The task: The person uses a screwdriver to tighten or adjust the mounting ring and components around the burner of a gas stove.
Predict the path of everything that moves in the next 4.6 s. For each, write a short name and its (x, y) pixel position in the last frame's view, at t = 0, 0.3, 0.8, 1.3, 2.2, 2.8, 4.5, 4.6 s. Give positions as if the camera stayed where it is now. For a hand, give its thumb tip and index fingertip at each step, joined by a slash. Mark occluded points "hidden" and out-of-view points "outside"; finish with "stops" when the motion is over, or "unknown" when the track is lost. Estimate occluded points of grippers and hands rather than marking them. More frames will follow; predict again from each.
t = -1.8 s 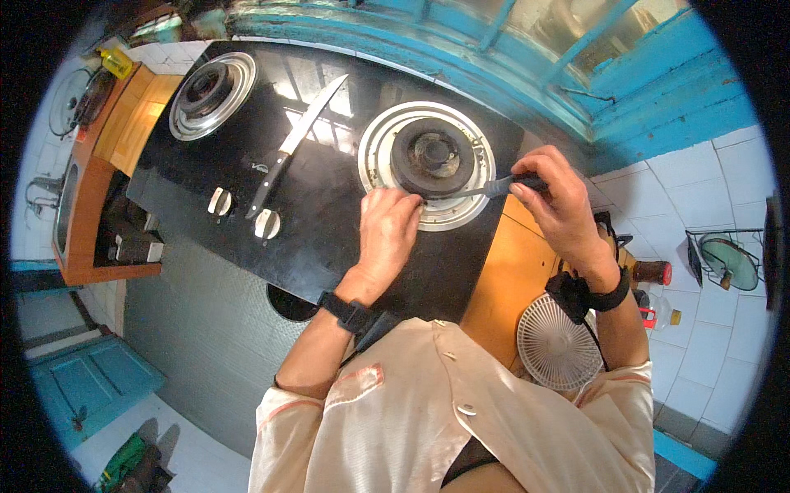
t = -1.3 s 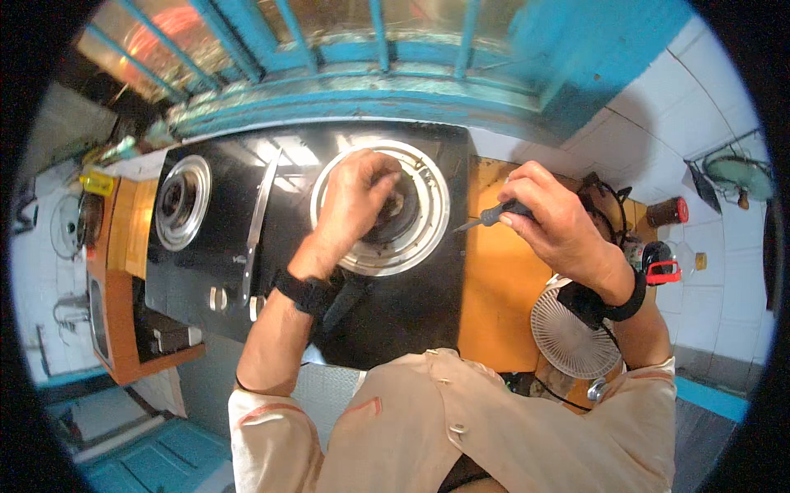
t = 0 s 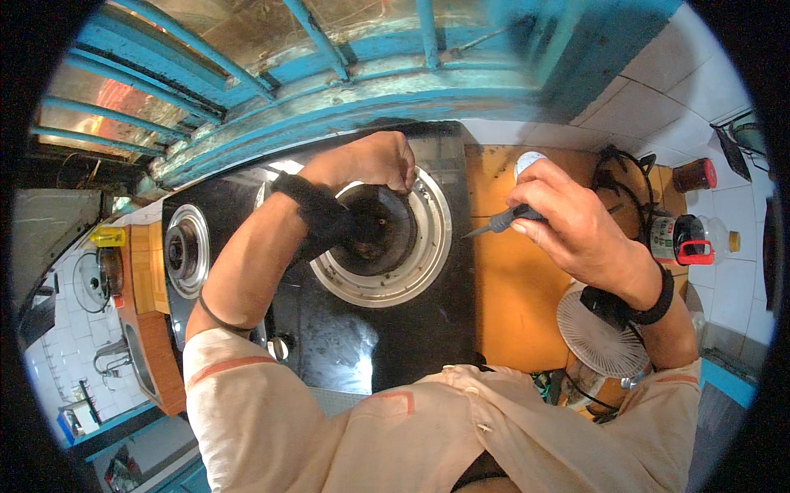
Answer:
dark-handled screwdriver with green light: (502, 221) (482, 202) (451, 178) (450, 182) (435, 191) (420, 185) (414, 151) (413, 151)
left hand: (409, 206)/(415, 200) (411, 204)/(417, 197) (412, 207)/(419, 200) (414, 205)/(418, 199) (419, 205)/(423, 195) (415, 204)/(419, 199) (419, 193)/(420, 189) (419, 193)/(420, 189)
right hand: (526, 239)/(525, 216) (511, 223)/(511, 200) (478, 200)/(474, 176) (477, 206)/(474, 182) (470, 216)/(460, 196) (452, 203)/(445, 189) (433, 163)/(415, 137) (431, 162)/(415, 135)

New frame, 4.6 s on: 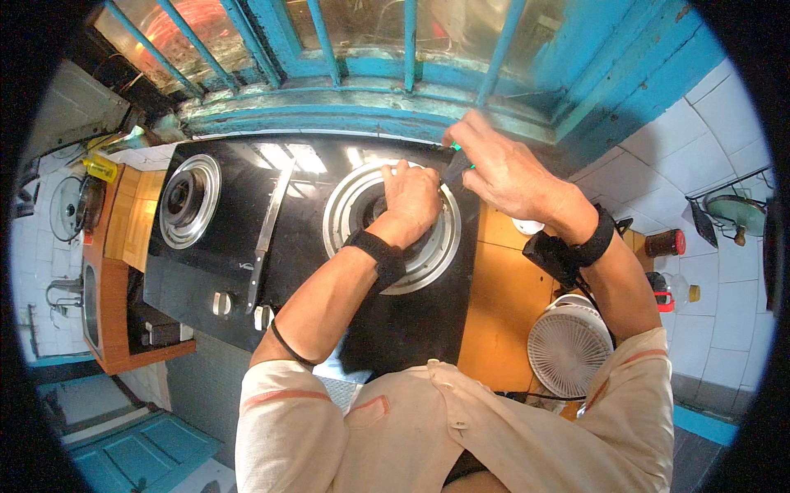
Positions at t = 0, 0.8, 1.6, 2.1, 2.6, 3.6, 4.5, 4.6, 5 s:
left hand: (434, 207)/(434, 204) (441, 214)/(436, 203) (439, 211)/(433, 205) (432, 209)/(432, 206) (435, 210)/(433, 206) (429, 228)/(432, 201) (428, 237)/(429, 203) (428, 237)/(429, 204) (435, 231)/(429, 208)
right hand: (468, 177)/(463, 152) (451, 185)/(446, 153) (467, 185)/(470, 164) (466, 174)/(468, 161) (468, 171)/(468, 157) (459, 186)/(453, 164) (452, 187)/(456, 165) (456, 191)/(460, 168) (454, 194)/(456, 167)

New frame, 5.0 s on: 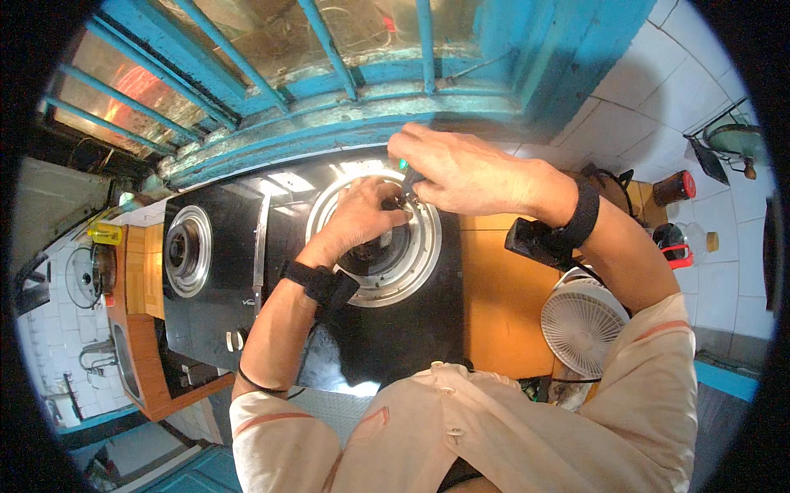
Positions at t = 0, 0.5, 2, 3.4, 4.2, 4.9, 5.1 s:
dark-handled screwdriver with green light: (409, 179) (404, 186) (418, 172) (456, 178) (451, 190) stops
left hand: (417, 234)/(409, 210) (415, 232)/(406, 214) (410, 233)/(404, 209) (396, 214)/(397, 207) (408, 214)/(412, 208) (413, 218)/(417, 217) (415, 217)/(417, 216)
right hand: (415, 198)/(409, 169) (418, 203)/(411, 179) (437, 186)/(436, 166) (471, 190)/(471, 171) (468, 205)/(469, 187) (461, 218)/(465, 196) (462, 221)/(466, 197)

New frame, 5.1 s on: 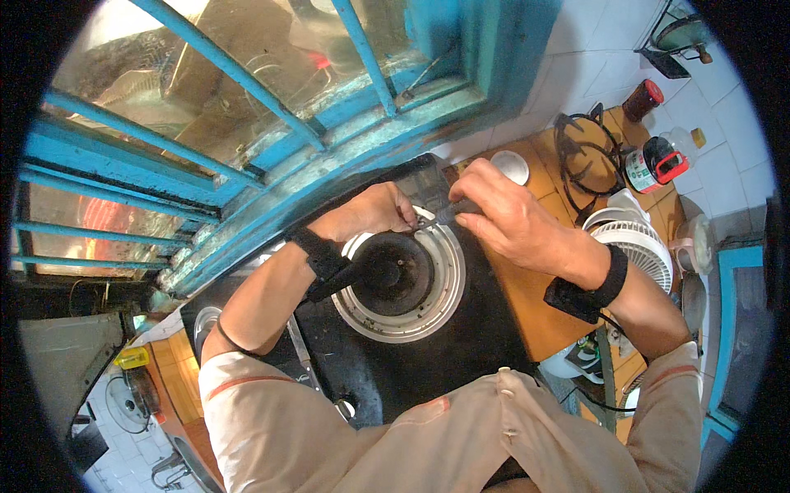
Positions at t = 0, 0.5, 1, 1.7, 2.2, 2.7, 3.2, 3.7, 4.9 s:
dark-handled screwdriver with green light: (449, 213) (450, 214) (443, 218) (418, 221) (420, 217) (422, 215) (419, 209) stops
left hand: (419, 242)/(421, 240) (414, 246)/(415, 244) (415, 247)/(417, 245) (410, 238)/(414, 236) (408, 240)/(416, 240) (408, 242)/(414, 240) (403, 243)/(408, 238) (405, 244)/(410, 239) (411, 240)/(415, 237)
right hand: (471, 235)/(467, 211) (473, 235)/(468, 213) (468, 235)/(461, 214) (440, 238)/(428, 219) (443, 229)/(439, 217) (443, 230)/(433, 210) (440, 221)/(431, 201) (444, 219)/(433, 199) (436, 217)/(436, 202)

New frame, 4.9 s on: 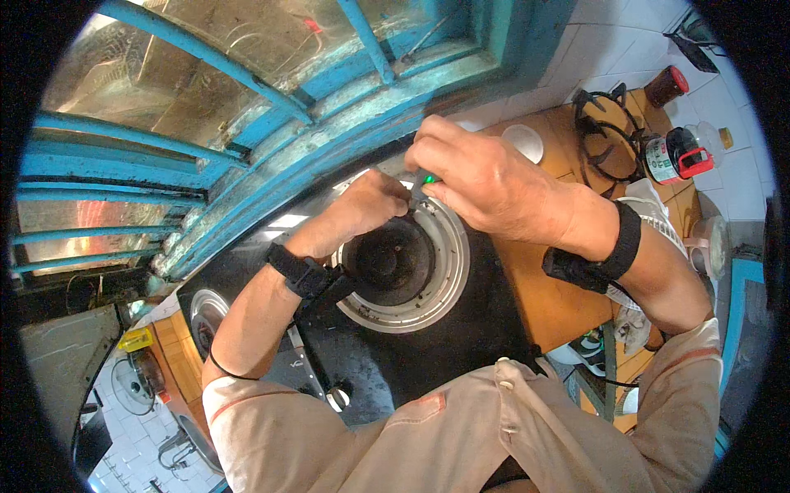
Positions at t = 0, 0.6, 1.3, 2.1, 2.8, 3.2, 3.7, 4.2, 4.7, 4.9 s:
dark-handled screwdriver with green light: (420, 189) (417, 190) (399, 191) (404, 191) (395, 192) (392, 186) (387, 192) (388, 190) (391, 199) (386, 191)
left hand: (412, 219)/(417, 215) (408, 217)/(414, 213) (422, 214)/(423, 209) (424, 214)/(427, 209) (424, 210)/(424, 204) (418, 214)/(427, 214) (428, 213)/(432, 213) (422, 214)/(430, 211) stops
right hand: (436, 200)/(436, 184) (435, 203)/(427, 181) (425, 201)/(420, 185) (436, 204)/(420, 186) (424, 207)/(406, 187) (416, 200)/(407, 174) (406, 219)/(399, 187) stops

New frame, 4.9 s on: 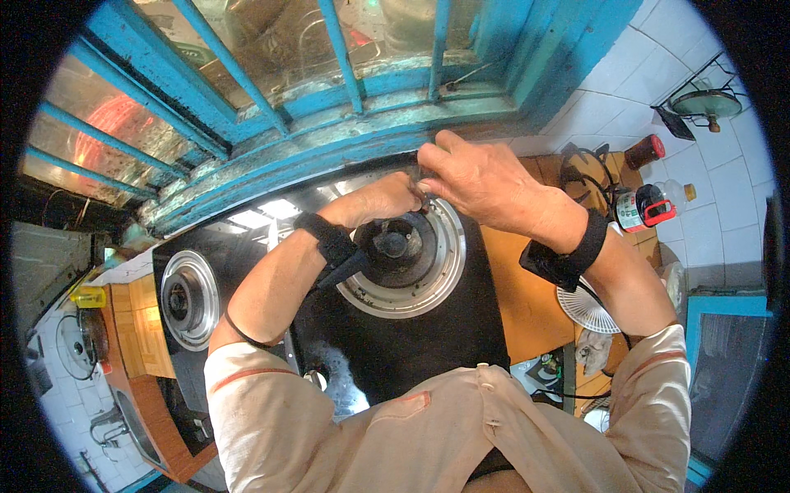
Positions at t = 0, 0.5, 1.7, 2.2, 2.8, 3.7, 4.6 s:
dark-handled screwdriver with green light: (426, 179) (436, 182) (435, 184) (435, 189) (472, 184) (524, 244) (494, 279)
left hand: (426, 219)/(431, 222) (424, 220)/(430, 221) (413, 231)/(424, 222) (413, 237)/(425, 224) (407, 239)/(420, 221) (419, 220)/(409, 214) (412, 315)/(408, 306)
right hand: (440, 202)/(439, 175) (442, 202)/(444, 175) (441, 207)/(445, 184) (442, 206)/(445, 187) (477, 204)/(490, 185) (543, 261)/(552, 246) (521, 286)/(523, 270)

